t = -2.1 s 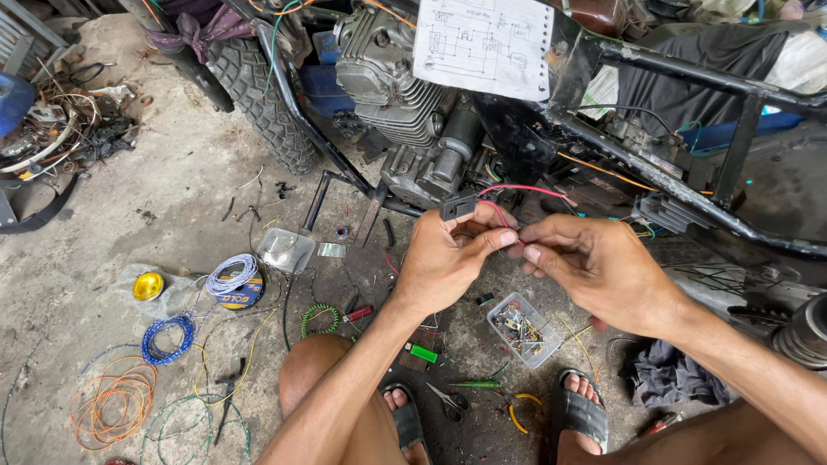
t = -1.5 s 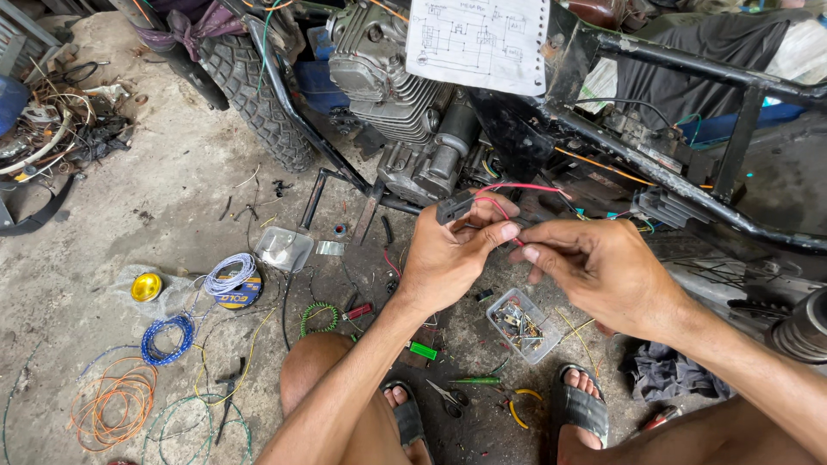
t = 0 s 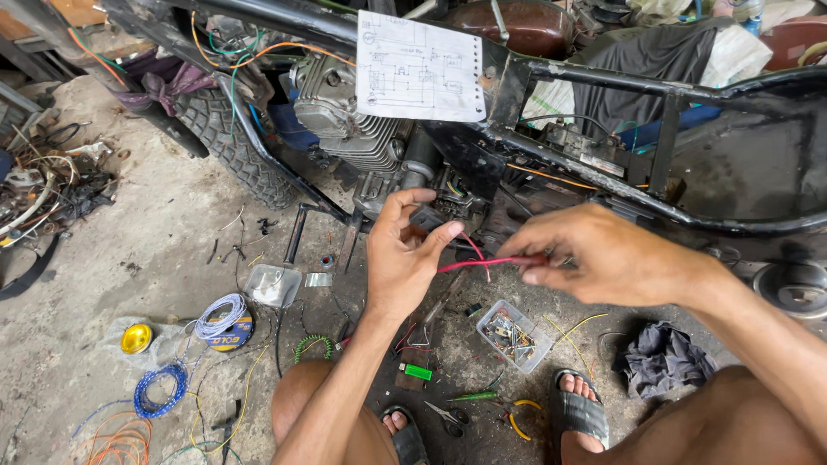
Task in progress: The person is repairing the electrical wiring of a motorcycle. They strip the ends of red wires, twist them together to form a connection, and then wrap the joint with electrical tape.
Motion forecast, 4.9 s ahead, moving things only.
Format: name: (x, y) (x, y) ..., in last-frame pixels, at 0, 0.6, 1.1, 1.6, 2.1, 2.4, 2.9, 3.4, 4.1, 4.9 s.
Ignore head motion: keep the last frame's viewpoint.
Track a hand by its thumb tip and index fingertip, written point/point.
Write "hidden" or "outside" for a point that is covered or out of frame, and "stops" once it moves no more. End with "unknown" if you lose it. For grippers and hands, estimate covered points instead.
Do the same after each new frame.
black relay with red wires: (452, 245) (463, 238) (477, 248) (476, 251) (481, 235) (486, 243) (474, 254) (477, 298) (530, 239) (563, 216)
left hand: (460, 225)/(435, 200) (466, 241)/(463, 187) (484, 254)/(487, 194) (464, 238)/(478, 211) (444, 221)/(462, 203) (394, 216)/(430, 205) (369, 214)/(419, 203) (456, 234)/(472, 221) (486, 229)/(496, 210) (519, 184)/(519, 175)
right hand: (521, 284)/(497, 261) (488, 304)/(479, 284) (503, 229)/(480, 200) (479, 242)/(478, 227) (461, 236)/(455, 226) (487, 241)/(475, 235) (460, 262)/(452, 255) (495, 308)/(460, 297) (522, 245)/(520, 228) (568, 241)/(569, 205)

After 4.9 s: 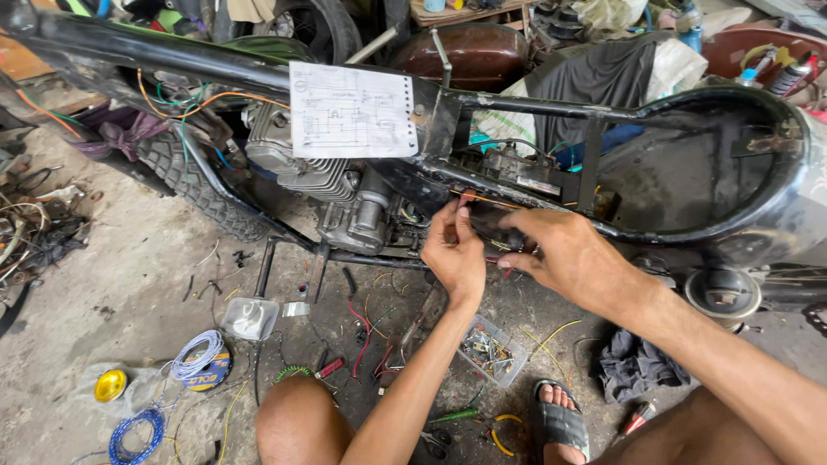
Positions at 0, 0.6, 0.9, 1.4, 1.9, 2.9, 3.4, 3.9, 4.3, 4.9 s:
black relay with red wires: (501, 236) (459, 221) (455, 211) (463, 215) (469, 228) (489, 229) (481, 224) (475, 221) (481, 213) (478, 214)
left hand: (462, 207)/(461, 200) (463, 209)/(454, 203) (459, 201)/(451, 204) (469, 235)/(454, 233) (488, 254)/(466, 241) (509, 249)/(494, 229) (501, 239)/(499, 227) (497, 226)/(482, 220) (500, 214)/(488, 212) (502, 212)/(490, 210)
right hand: (503, 261)/(500, 228) (511, 156)/(502, 146) (480, 180)/(462, 182) (481, 142)/(480, 141) (499, 147)/(496, 138) (504, 146)/(494, 152) (503, 147)/(496, 156) (503, 148)/(496, 155) (493, 163)/(499, 152) (494, 160)/(499, 159)

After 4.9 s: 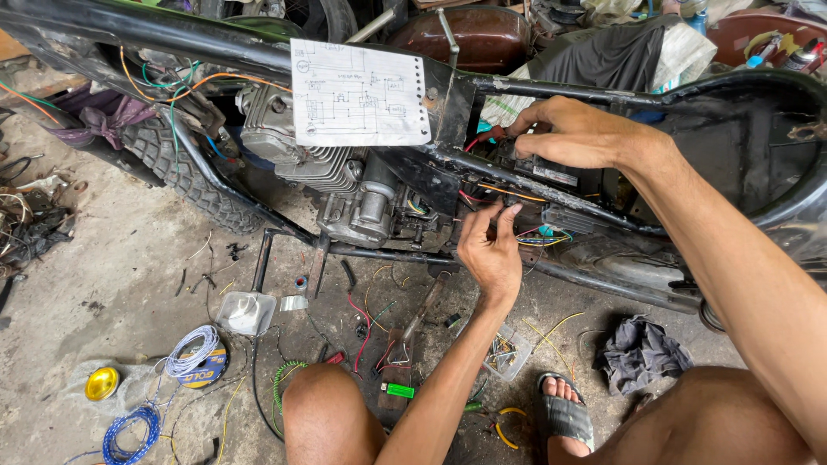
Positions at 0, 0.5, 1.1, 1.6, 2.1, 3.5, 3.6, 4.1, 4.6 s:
black relay with red wires: (491, 205) (500, 203) (497, 202) (490, 199) (489, 199) (490, 197) (492, 198) (494, 199) (485, 246)
left hand: (515, 202)/(503, 201) (519, 211)/(511, 207) (518, 210)/(510, 206) (511, 204)/(500, 200) (510, 205)/(498, 200) (507, 206)/(497, 199) (506, 205)/(497, 200) (509, 208)/(496, 199) (486, 260)/(483, 248)
right hand: (510, 147)/(514, 146) (520, 146)/(515, 147) (520, 145)/(516, 147) (518, 146)/(514, 147) (522, 144)/(517, 152) (511, 130)/(520, 147) (512, 129)/(520, 147) (513, 130)/(520, 148) (548, 138)/(538, 118)

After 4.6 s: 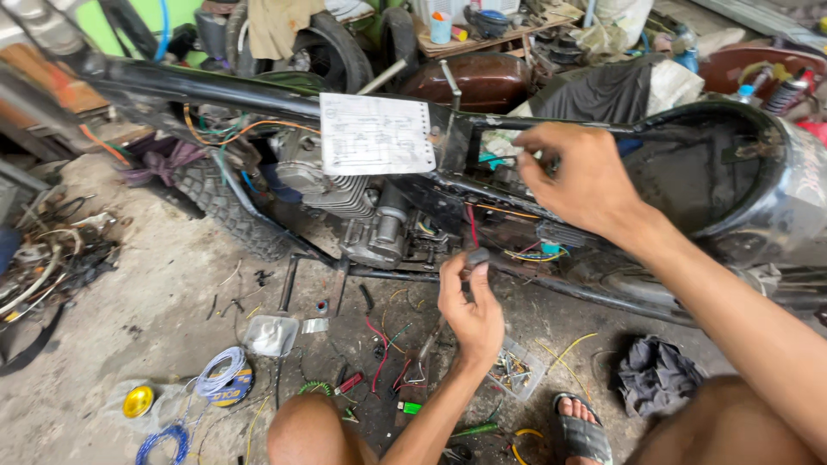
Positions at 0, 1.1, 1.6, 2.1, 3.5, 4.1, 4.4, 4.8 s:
black relay with red wires: (477, 252) (398, 282) (413, 278) (476, 320) (474, 313) (469, 313) (474, 315) (477, 311)
left hand: (478, 264)/(476, 254) (389, 289)/(389, 293) (403, 284)/(407, 283) (461, 314)/(455, 292) (452, 313)/(458, 312) (455, 312)/(460, 307) (452, 314)/(463, 311) (463, 319)/(461, 311)
right hand: (523, 159)/(514, 143) (456, 315)/(450, 267) (481, 307)/(466, 292) (479, 307)/(469, 305) (496, 309)/(494, 308) (480, 317)/(475, 310) (477, 329)/(468, 310) (480, 322)/(476, 313)

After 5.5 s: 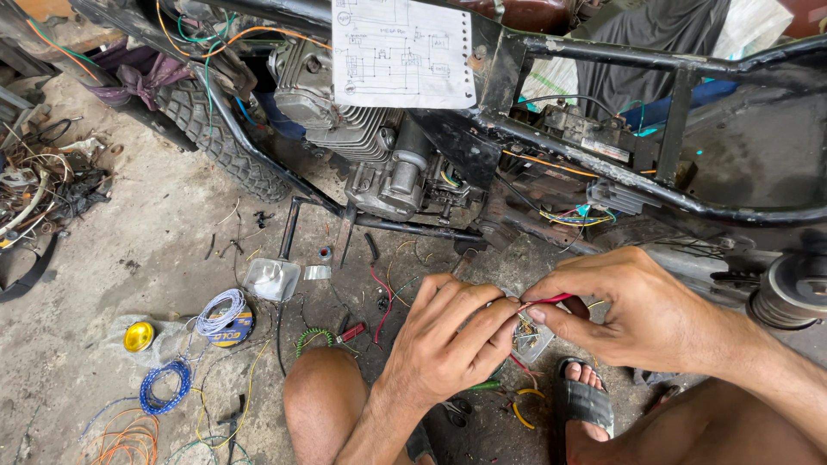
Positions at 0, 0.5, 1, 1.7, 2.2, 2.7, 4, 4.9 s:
black relay with red wires: (532, 304) (510, 300) (528, 299) (514, 301) (517, 305) (514, 298) (497, 298) (511, 292)
left hand: (514, 314)/(517, 305) (506, 317)/(509, 318) (511, 305)/(502, 301) (505, 306)/(504, 303) (510, 317)/(505, 304) (506, 304)/(513, 304) (487, 297)/(485, 321) (476, 299)/(491, 304)
right hand: (531, 318)/(527, 309) (528, 325)/(531, 319) (527, 312)/(519, 303) (533, 321)/(522, 297) (534, 320)/(519, 301) (559, 321)/(525, 287) (534, 307)/(514, 287) (550, 290)/(545, 273)

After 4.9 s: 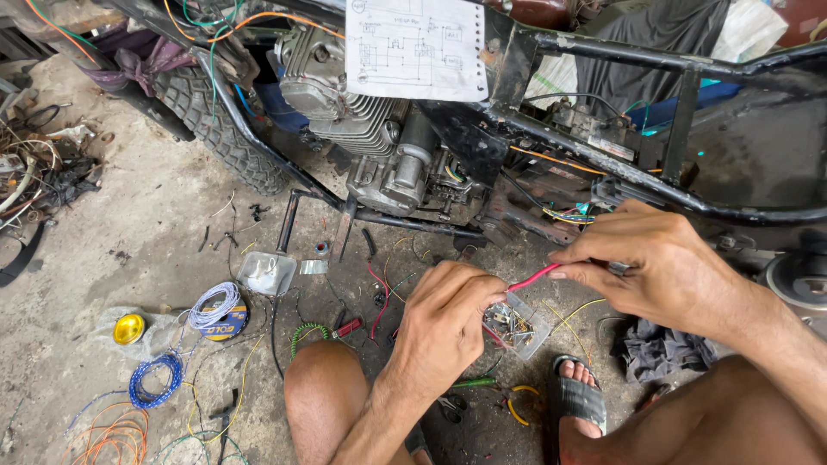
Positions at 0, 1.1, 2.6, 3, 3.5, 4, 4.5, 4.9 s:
black relay with red wires: (519, 284) (349, 392) outside outside (315, 464) outside outside (315, 460)
left hand: (485, 291)/(500, 296) (339, 389)/(340, 387) outside outside outside outside/(293, 456) outside/(298, 447) outside/(302, 431)
right hand: (559, 283)/(554, 267) (489, 383)/(492, 372) (442, 407)/(451, 408) (452, 409)/(447, 402) (457, 397)/(461, 396) (431, 413)/(419, 382) (453, 430)/(439, 400) (452, 418)/(453, 409)

